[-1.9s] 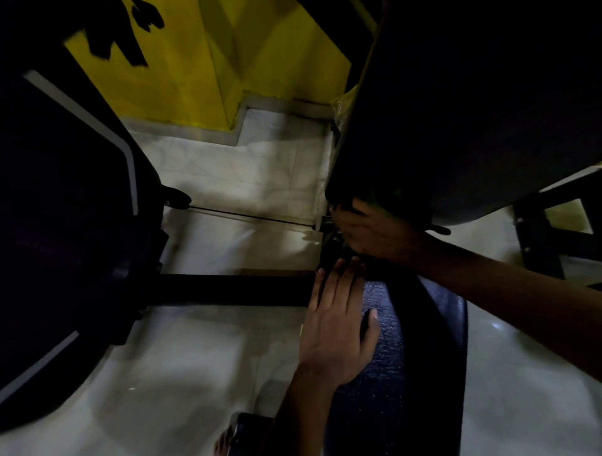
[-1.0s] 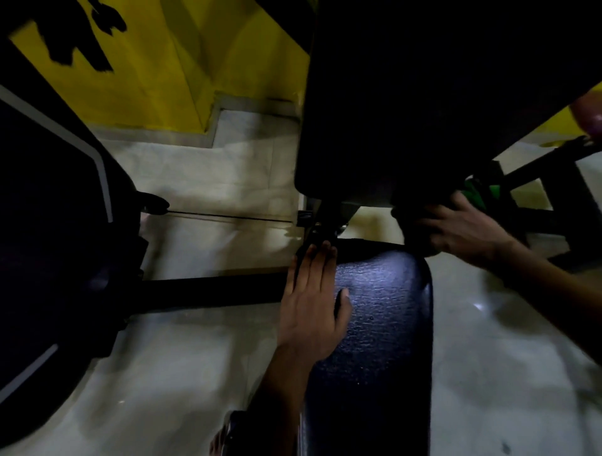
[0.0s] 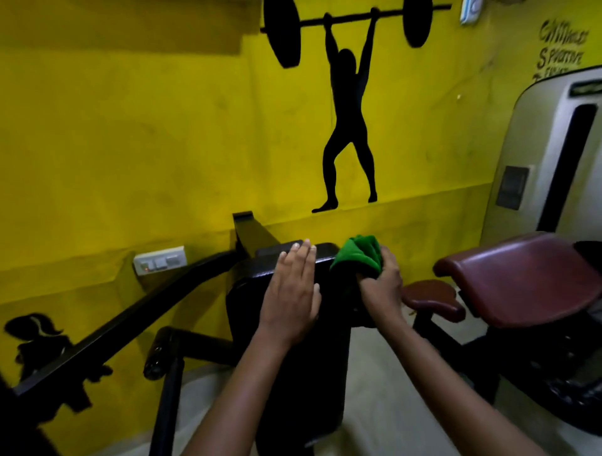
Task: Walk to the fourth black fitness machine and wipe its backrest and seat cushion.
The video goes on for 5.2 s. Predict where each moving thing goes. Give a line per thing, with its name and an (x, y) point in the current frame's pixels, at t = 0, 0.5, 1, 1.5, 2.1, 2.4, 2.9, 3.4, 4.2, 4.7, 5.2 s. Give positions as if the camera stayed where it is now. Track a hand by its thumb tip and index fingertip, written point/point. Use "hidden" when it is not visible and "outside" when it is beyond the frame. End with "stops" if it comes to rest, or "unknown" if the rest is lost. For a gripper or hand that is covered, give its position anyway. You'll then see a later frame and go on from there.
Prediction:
green and black cleaning cloth: (357, 271) (357, 287) (345, 272) (351, 282) (357, 335) (354, 328) (354, 347) (354, 353) (354, 360) (352, 360) (346, 356)
left hand: (314, 286)/(307, 254) (323, 280)/(310, 250) (322, 280)/(307, 248) (323, 280)/(310, 249) (325, 280)/(315, 250) (326, 290)/(318, 262) (326, 309)/(318, 285) (322, 311)/(316, 286) (327, 347)/(324, 322) (344, 320)/(352, 297) (349, 318)/(346, 299)
right hand: (356, 273)/(368, 246) (353, 251)/(343, 261) (346, 253)/(348, 246) (352, 277)/(353, 270) (348, 302)/(346, 304) (350, 313)/(348, 309) (349, 319)/(347, 316) (347, 325)/(345, 324) (345, 332)/(345, 333) (349, 344)/(349, 337) (344, 347)/(346, 342)

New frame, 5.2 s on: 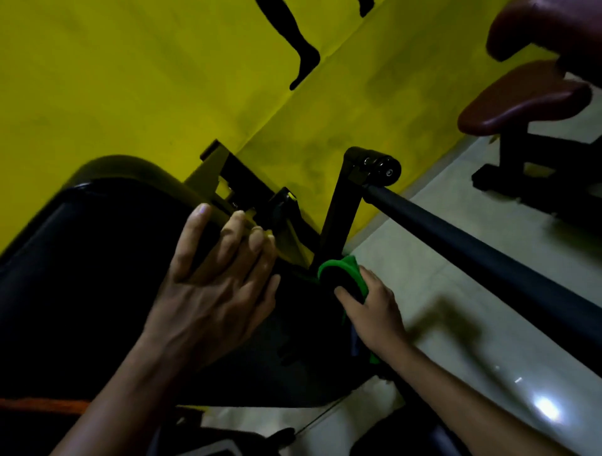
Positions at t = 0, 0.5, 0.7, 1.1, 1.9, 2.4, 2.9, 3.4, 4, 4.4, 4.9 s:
green and black cleaning cloth: (344, 291) (351, 292) (342, 293) (361, 305) (389, 331) (392, 333) (408, 348) (412, 352) (281, 289) outside outside
right hand: (330, 283)/(345, 265) (337, 283)/(345, 270) (339, 287)/(348, 268) (351, 295)/(360, 283) (367, 307)/(372, 310) (375, 311)/(378, 314) (385, 322)/(393, 330) (398, 321)/(402, 332) (253, 255)/(271, 239) outside outside

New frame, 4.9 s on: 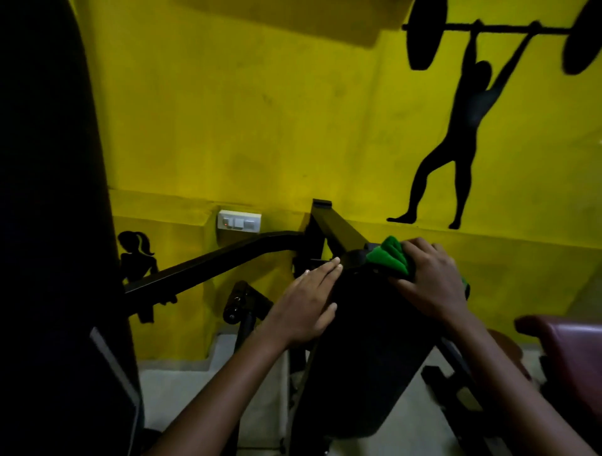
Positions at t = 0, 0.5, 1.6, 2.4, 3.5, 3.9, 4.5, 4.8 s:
green and black cleaning cloth: (395, 260) (350, 277) (318, 330) (313, 338) (320, 368) (309, 352) (310, 368) (305, 372)
left hand: (338, 304)/(342, 262) (319, 292)/(338, 256) (340, 265)/(365, 252) (330, 292)/(350, 266) (259, 340)/(267, 313) (247, 354)/(251, 333) (248, 355)/(250, 332) (249, 359)/(250, 330)
right hand: (385, 274)/(398, 247) (340, 283)/(348, 250) (306, 315)/(314, 304) (301, 325)/(310, 317) (290, 380)/(300, 379) (278, 358)/(283, 354) (283, 369)/(291, 364) (279, 378)/(288, 368)

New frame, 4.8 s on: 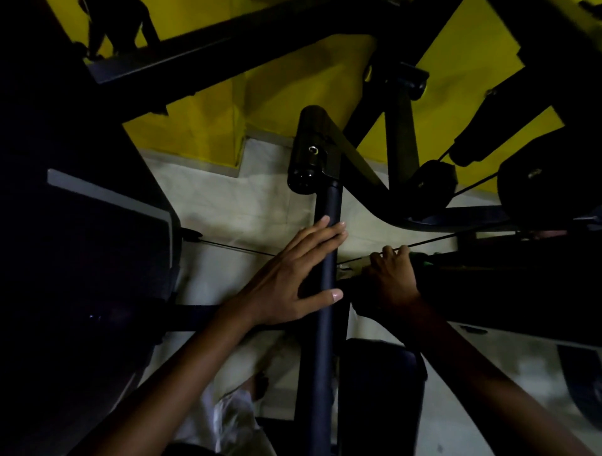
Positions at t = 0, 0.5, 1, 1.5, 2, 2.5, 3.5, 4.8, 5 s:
green and black cleaning cloth: (400, 284) (381, 285) (360, 288) (395, 286) (381, 320) (426, 383) (484, 452) (403, 366) (383, 393)
left hand: (343, 285)/(343, 228) (342, 281)/(343, 229) (342, 283)/(344, 232) (346, 290)/(351, 230) (360, 329)/(378, 279) (405, 382)/(416, 331) (425, 434)/(413, 392) (364, 353)/(369, 335) (357, 352)/(367, 338)
right hand: (361, 281)/(371, 264) (346, 283)/(355, 268) (317, 282)/(328, 273) (347, 288)/(358, 292) (376, 329)/(387, 316) (419, 417)/(431, 373) (486, 455)/(482, 416) (394, 385)/(407, 353) (382, 405)/(385, 368)

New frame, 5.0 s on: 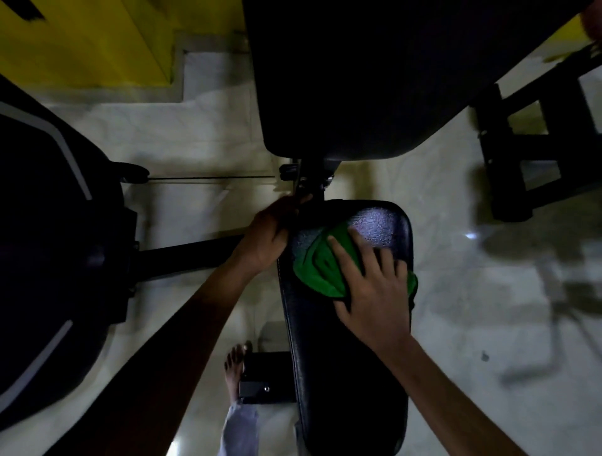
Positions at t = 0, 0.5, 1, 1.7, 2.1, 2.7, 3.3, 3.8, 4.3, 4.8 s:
green and black cleaning cloth: (339, 265) (302, 274) (319, 301) (348, 326) (383, 309) (378, 379) (346, 422) outside (381, 426) (420, 275)
left hand: (293, 218)/(310, 198) (293, 200)/(309, 199) (313, 220)/(322, 194) (336, 242)/(337, 202) (345, 255)/(359, 221) (352, 265)/(363, 226) (352, 265)/(363, 226) (353, 265)/(363, 226) (352, 265)/(364, 225) (370, 252)/(370, 211)
right hand: (340, 283)/(338, 229) (306, 299)/(295, 244) (322, 344)/(304, 286) (344, 354)/(341, 300) (384, 340)/(391, 284) (383, 414)/(384, 350) outside/(326, 391) outside/(296, 425) (381, 435)/(368, 392) (420, 284)/(436, 253)

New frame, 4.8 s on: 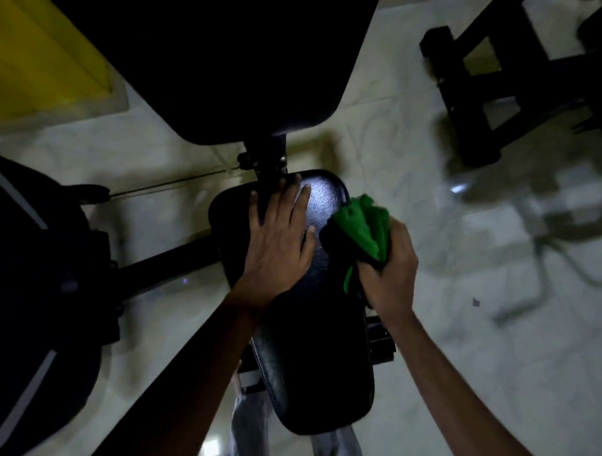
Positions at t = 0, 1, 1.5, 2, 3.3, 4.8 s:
green and black cleaning cloth: (360, 237) (377, 264) (380, 295) (382, 330) (367, 262) (283, 176)
left hand: (308, 224)/(301, 183) (310, 219)/(302, 177) (311, 220)/(303, 179) (338, 327)/(328, 282) (337, 326)/(319, 279) (315, 313)/(275, 278)
right hand: (361, 246)/(372, 211) (354, 252)/(359, 239) (359, 284)/(364, 272) (362, 306)/(367, 294) (356, 249)/(366, 237) (231, 194)/(242, 177)

